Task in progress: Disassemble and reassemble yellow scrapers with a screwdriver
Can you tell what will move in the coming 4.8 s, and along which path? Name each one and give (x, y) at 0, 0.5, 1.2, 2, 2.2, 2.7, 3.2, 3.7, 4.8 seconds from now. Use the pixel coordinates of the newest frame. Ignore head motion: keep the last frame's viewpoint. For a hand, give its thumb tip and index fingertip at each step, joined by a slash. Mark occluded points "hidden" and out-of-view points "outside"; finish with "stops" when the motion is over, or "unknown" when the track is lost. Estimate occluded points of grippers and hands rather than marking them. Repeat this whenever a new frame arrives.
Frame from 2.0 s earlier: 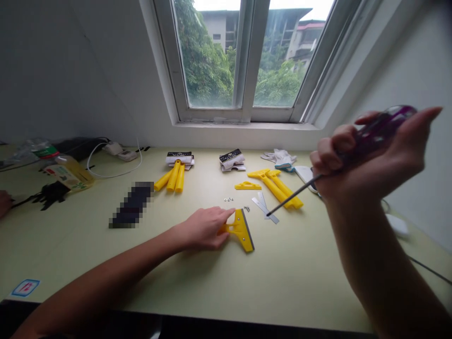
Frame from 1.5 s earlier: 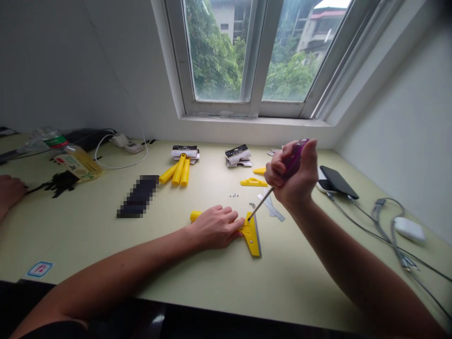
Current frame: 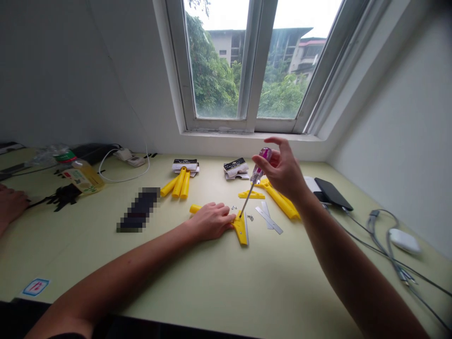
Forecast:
right hand: (254, 160)/(257, 149) (259, 165)/(251, 151) (258, 162)/(254, 150) (259, 162)/(265, 154) (263, 168)/(264, 150) (264, 168)/(264, 152) (263, 164)/(264, 150) (261, 170)/(264, 151) (265, 169)/(262, 148)

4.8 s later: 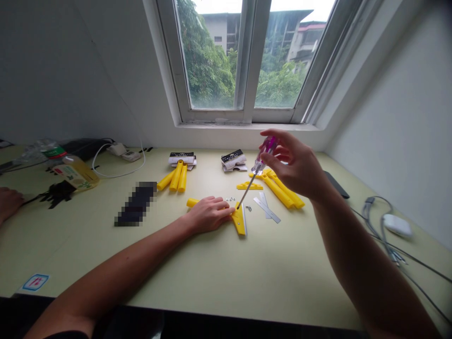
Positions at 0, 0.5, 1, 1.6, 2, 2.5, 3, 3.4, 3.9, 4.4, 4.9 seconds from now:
purple-handled screwdriver: (256, 169) (256, 175) (255, 177) (255, 177) (256, 175) (257, 176) (263, 185) (255, 199) (266, 187) (256, 186) (244, 197)
right hand: (262, 157)/(260, 135) (258, 163)/(255, 141) (256, 164)/(254, 144) (257, 163)/(255, 143) (258, 162)/(257, 142) (256, 163)/(258, 144) (256, 167)/(274, 156) (261, 191)/(248, 176) (272, 159)/(264, 150) (274, 144)/(265, 151) (243, 189)/(239, 168)

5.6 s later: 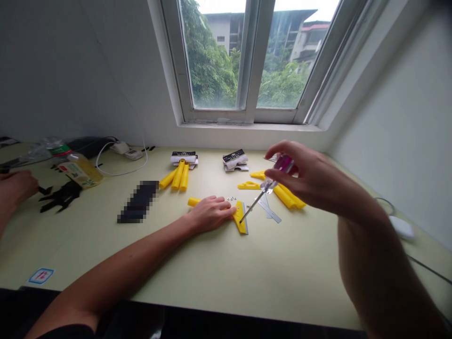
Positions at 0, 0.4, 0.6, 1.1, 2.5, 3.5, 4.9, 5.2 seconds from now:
purple-handled screwdriver: (267, 186) (266, 184) (268, 187) (268, 175) (275, 164) (276, 163) (282, 166) (278, 179)
right hand: (268, 173)/(268, 161) (267, 169)/(268, 151) (271, 171)/(272, 153) (278, 163)/(280, 137) (284, 152)/(286, 127) (278, 152)/(277, 135) (303, 136)/(305, 131) (313, 135)/(302, 150)

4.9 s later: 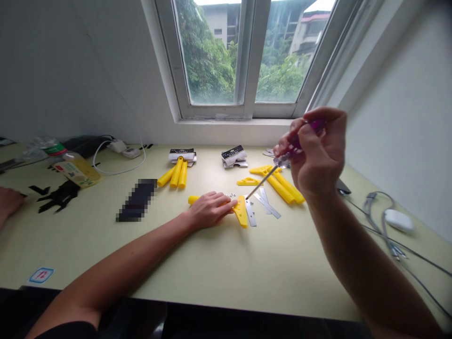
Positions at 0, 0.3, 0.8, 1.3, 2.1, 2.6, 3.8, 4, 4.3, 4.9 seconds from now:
purple-handled screwdriver: (280, 161) (276, 174) (275, 175) (264, 165) (264, 163) (266, 166) (258, 161) (260, 160) (267, 158) (268, 160)
right hand: (301, 129)/(304, 124) (312, 127)/(301, 144) (309, 130)/(297, 145) (268, 136)/(273, 134) (263, 150)/(268, 133) (268, 148)/(273, 139) (262, 144)/(262, 127) (258, 149)/(264, 128) (266, 149)/(272, 126) (269, 145)/(269, 129)

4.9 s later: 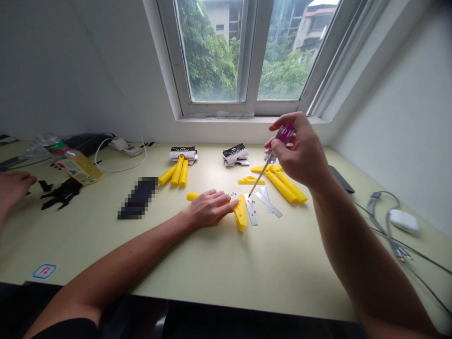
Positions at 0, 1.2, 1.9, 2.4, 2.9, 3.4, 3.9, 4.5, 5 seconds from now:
purple-handled screwdriver: (270, 158) (281, 155) (282, 154) (281, 153) (305, 147) (318, 142) (316, 143) (348, 136) (352, 135)
yellow T-shaped scraper body: (225, 203) (220, 200) (210, 194) (218, 187) stops
metal scraper blade: (251, 210) (251, 210) (251, 210) (251, 210) (251, 210) (255, 216) (254, 216) (275, 207) (272, 203)
left hand: (231, 211)/(238, 203) (223, 206)/(228, 200) (219, 181)/(213, 178) (249, 203)/(248, 202) (257, 205)/(259, 206) (252, 216)/(262, 214) (249, 214)/(253, 218) (275, 201)/(279, 207) (242, 239)/(245, 218)
right hand: (272, 143)/(272, 126) (287, 136)/(290, 119) (287, 135)/(289, 117) (286, 136)/(289, 118) (316, 128)/(325, 107) (330, 123)/(341, 101) (326, 122)/(336, 102) (380, 112)/(399, 88) (377, 115)/(396, 91)

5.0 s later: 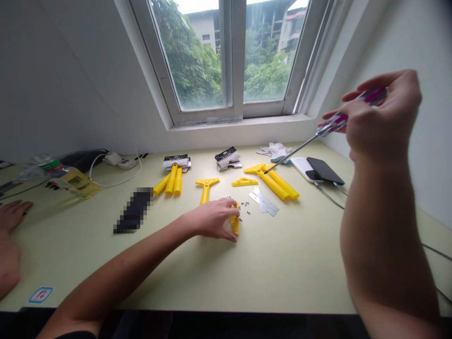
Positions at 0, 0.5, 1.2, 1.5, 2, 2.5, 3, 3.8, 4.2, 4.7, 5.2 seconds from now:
purple-handled screwdriver: (325, 131) (317, 133) (318, 129) (316, 130) (317, 131) (308, 133) (306, 135) (309, 134) (309, 134) (308, 134) (311, 133)
yellow scraper clamp plate: (235, 221) (238, 200) (241, 181) stops
right hand: (343, 111)/(355, 89) (333, 113)/(345, 91) (335, 114)/(351, 91) (335, 114)/(350, 92) (334, 114)/(350, 92) (320, 117)/(332, 95) (317, 119)/(330, 96) (323, 118)/(334, 95) (324, 118)/(335, 95) (323, 118)/(333, 94) (329, 115)/(339, 89)

